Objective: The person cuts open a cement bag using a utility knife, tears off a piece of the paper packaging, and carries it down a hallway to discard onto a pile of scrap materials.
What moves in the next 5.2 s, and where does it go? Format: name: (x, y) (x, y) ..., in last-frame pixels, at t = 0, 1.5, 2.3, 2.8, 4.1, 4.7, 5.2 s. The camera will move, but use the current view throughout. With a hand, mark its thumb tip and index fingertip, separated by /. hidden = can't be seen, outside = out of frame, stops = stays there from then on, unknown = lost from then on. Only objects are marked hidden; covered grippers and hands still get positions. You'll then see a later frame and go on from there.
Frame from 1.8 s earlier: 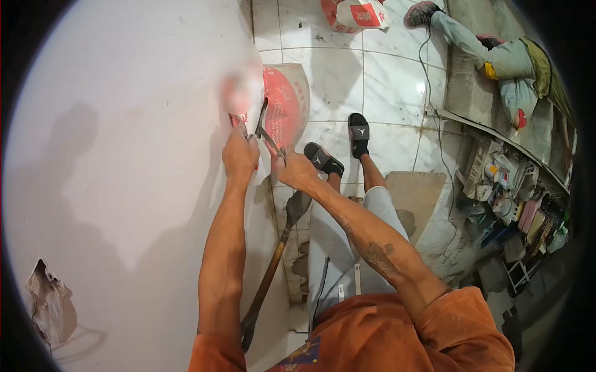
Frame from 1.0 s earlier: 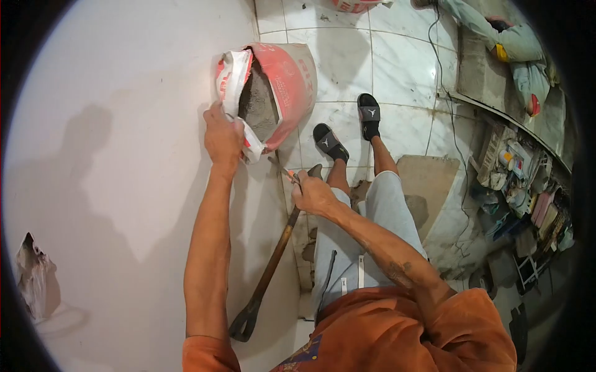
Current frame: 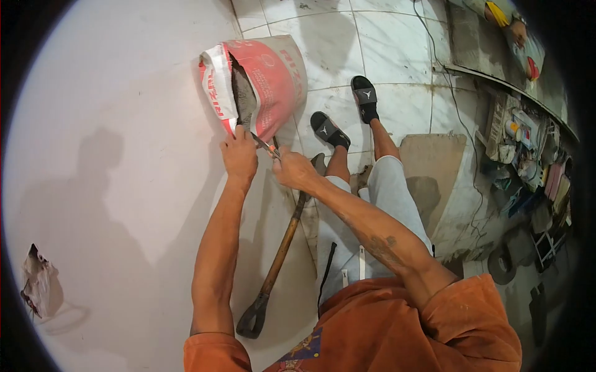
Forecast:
red and white cement bag: (256, 82) (255, 90) (250, 93) (249, 92) (244, 85) (233, 50) (221, 40)
orange and black utility knife: (270, 148) (258, 161) (250, 165) (249, 170) (268, 132) (237, 27) (209, 34)
left hand: (249, 149)/(248, 141) (245, 164)/(245, 163) (234, 175)/(234, 175) (223, 177)/(225, 176) (222, 88)/(208, 77) (197, 57)/(194, 52) (199, 57)/(195, 51)
right hand: (280, 163)/(286, 156) (266, 176)/(270, 169) (254, 180)/(260, 174) (253, 186)/(259, 180) (274, 150)/(280, 141) (260, 19)/(248, 16) (223, 26)/(214, 30)

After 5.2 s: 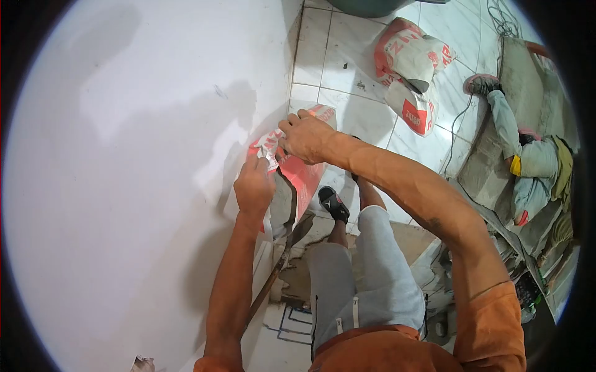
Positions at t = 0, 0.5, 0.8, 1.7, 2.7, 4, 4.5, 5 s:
red and white cement bag: (293, 167) (290, 166) (283, 171) (276, 175) (276, 166) (307, 166) (305, 170) (305, 172)
orange and black utility knife: (283, 149) (287, 131) (289, 120) (280, 121) (257, 105) (274, 167) (265, 155) (264, 155)
left hand: (267, 172)/(265, 165) (261, 175)/(259, 169) (252, 175)/(248, 171) (249, 174)/(249, 172) (244, 191)/(244, 188) (245, 150)/(241, 148) (248, 158)/(242, 155) (251, 168)/(245, 164)
right hand: (300, 150)/(289, 144) (296, 143)/(290, 138) (313, 116)/(299, 111) (301, 112)/(289, 109) (269, 99)/(266, 94) (275, 186)/(281, 178) (269, 176)/(273, 167) (271, 180)/(274, 170)

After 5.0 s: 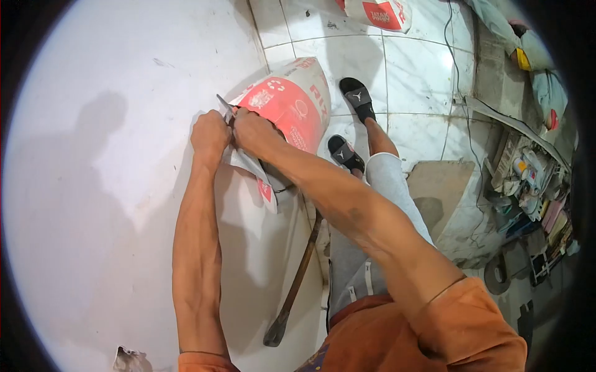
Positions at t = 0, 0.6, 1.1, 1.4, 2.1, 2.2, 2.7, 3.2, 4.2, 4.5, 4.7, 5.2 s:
red and white cement bag: (284, 112) (277, 116) (278, 118) (278, 115) (279, 116) (279, 115) (287, 118) (290, 122) (285, 128) stops
orange and black utility knife: (230, 107) (252, 143) (234, 113) (241, 121) (247, 129) (253, 133) (264, 146) (258, 143) (242, 134) (245, 138) (244, 140) (245, 148)
left hand: (223, 126)/(217, 125) (218, 130)/(215, 128) (218, 130)/(215, 127) (218, 132)/(215, 129) (221, 144)/(218, 145) (225, 145)/(222, 146) (233, 126)/(229, 121) (226, 136)/(220, 137) (225, 149)/(222, 150) (226, 151)/(223, 151) (226, 154)/(223, 153) (226, 155)/(223, 156)
right hand: (246, 130)/(248, 120) (261, 156)/(264, 147) (244, 134)/(248, 126) (252, 140)/(254, 130) (260, 149)/(260, 143) (264, 151)/(266, 145) (275, 163)/(278, 155) (267, 163)/(272, 153) (250, 151)/(252, 141) (253, 155)/(253, 147) (254, 159)/(253, 150) (253, 166)/(255, 152)

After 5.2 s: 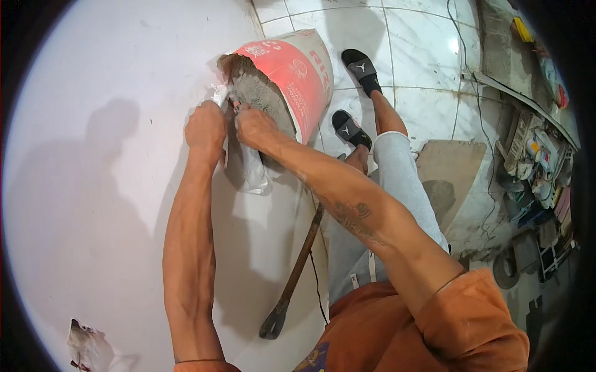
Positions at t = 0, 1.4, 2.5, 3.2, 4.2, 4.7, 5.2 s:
red and white cement bag: (279, 86) (280, 89) (277, 96) (282, 99) (284, 98) stops
orange and black utility knife: (236, 108) (251, 128) (258, 136) (250, 140) (264, 160) (270, 168) (273, 158)
left hand: (213, 113)/(211, 115) (221, 136)/(200, 129) (233, 155)/(228, 159) (233, 155)/(232, 160) (242, 174)/(240, 178) (245, 178)/(243, 180) (253, 166)/(249, 168)
right hand: (245, 126)/(247, 112) (259, 143)/(268, 134) (262, 150)/(271, 143) (262, 155)/(268, 148) (273, 167)/(277, 162) (284, 178)/(283, 169) (279, 169)/(287, 164)

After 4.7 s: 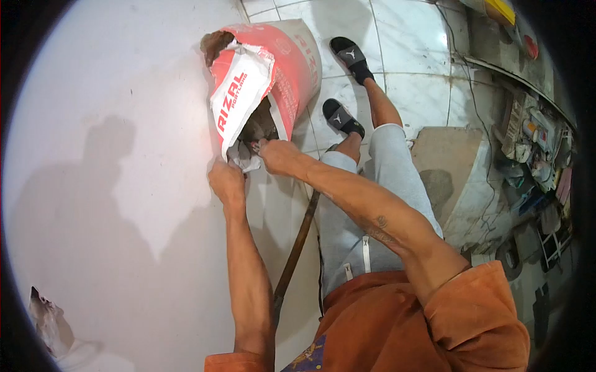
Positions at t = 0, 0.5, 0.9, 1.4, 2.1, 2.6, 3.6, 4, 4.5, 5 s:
red and white cement bag: (268, 76) (270, 76) (271, 77) (274, 84) (277, 91) (277, 81) (276, 67) stops
orange and black utility knife: (255, 146) (256, 134) (254, 137) (239, 135) (254, 141) (263, 154) (279, 179) (299, 150) (398, 131) (436, 217)
piece of paper packaging printed RIZAL: hidden hidden hidden hidden hidden hidden (241, 106) (239, 109) (273, 135) (380, 144)
left hand: (228, 156)/(227, 159) (236, 141)/(233, 145) (233, 140)/(227, 146) (236, 143)/(235, 145) (234, 159)/(233, 154) (233, 164)/(231, 156) (215, 167)/(212, 158) (215, 170)/(211, 163) (211, 195)/(210, 180) (278, 187)/(285, 161)
right hand: (270, 155)/(269, 147) (265, 146)/(273, 142) (269, 145)/(276, 141) (262, 145)/(267, 142) (278, 156)/(277, 153) (278, 159)/(275, 157) (294, 187)/(297, 183) (313, 162)/(336, 181) (430, 186)/(428, 192) (463, 257)/(450, 261)

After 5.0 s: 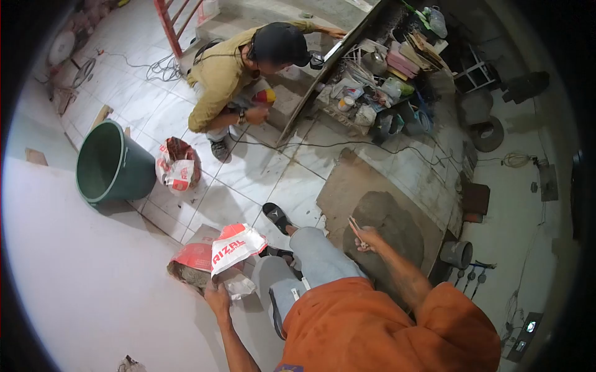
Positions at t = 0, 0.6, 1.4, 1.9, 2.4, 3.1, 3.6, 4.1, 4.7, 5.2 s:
orange and black utility knife: (355, 226) (363, 185) (363, 138) (352, 116) (352, 116) hidden hidden hidden hidden hidden
piece of paper packaging printed RIZAL: (235, 249) (236, 253) (230, 284) (228, 222) (281, 129) (251, 156) (171, 185) (96, 186) (88, 124) (120, 87)
left hand: (220, 283)/(217, 276) (242, 289)/(240, 293) (253, 292)/(246, 296) (250, 241)/(239, 260) (277, 152)/(269, 151) (230, 209)/(225, 203) (160, 223)/(153, 217) (102, 208)/(92, 199) (113, 180)/(108, 194) (159, 164)/(159, 189)
right hand: (353, 225)/(357, 234) (371, 177)/(372, 183) (380, 123)/(378, 125) (375, 118)/(370, 124) (386, 209)/(380, 214) (348, 141)/(346, 141) (182, 160)/(191, 155) (87, 189)/(102, 197) (89, 116)/(92, 118) (122, 81)/(123, 83)

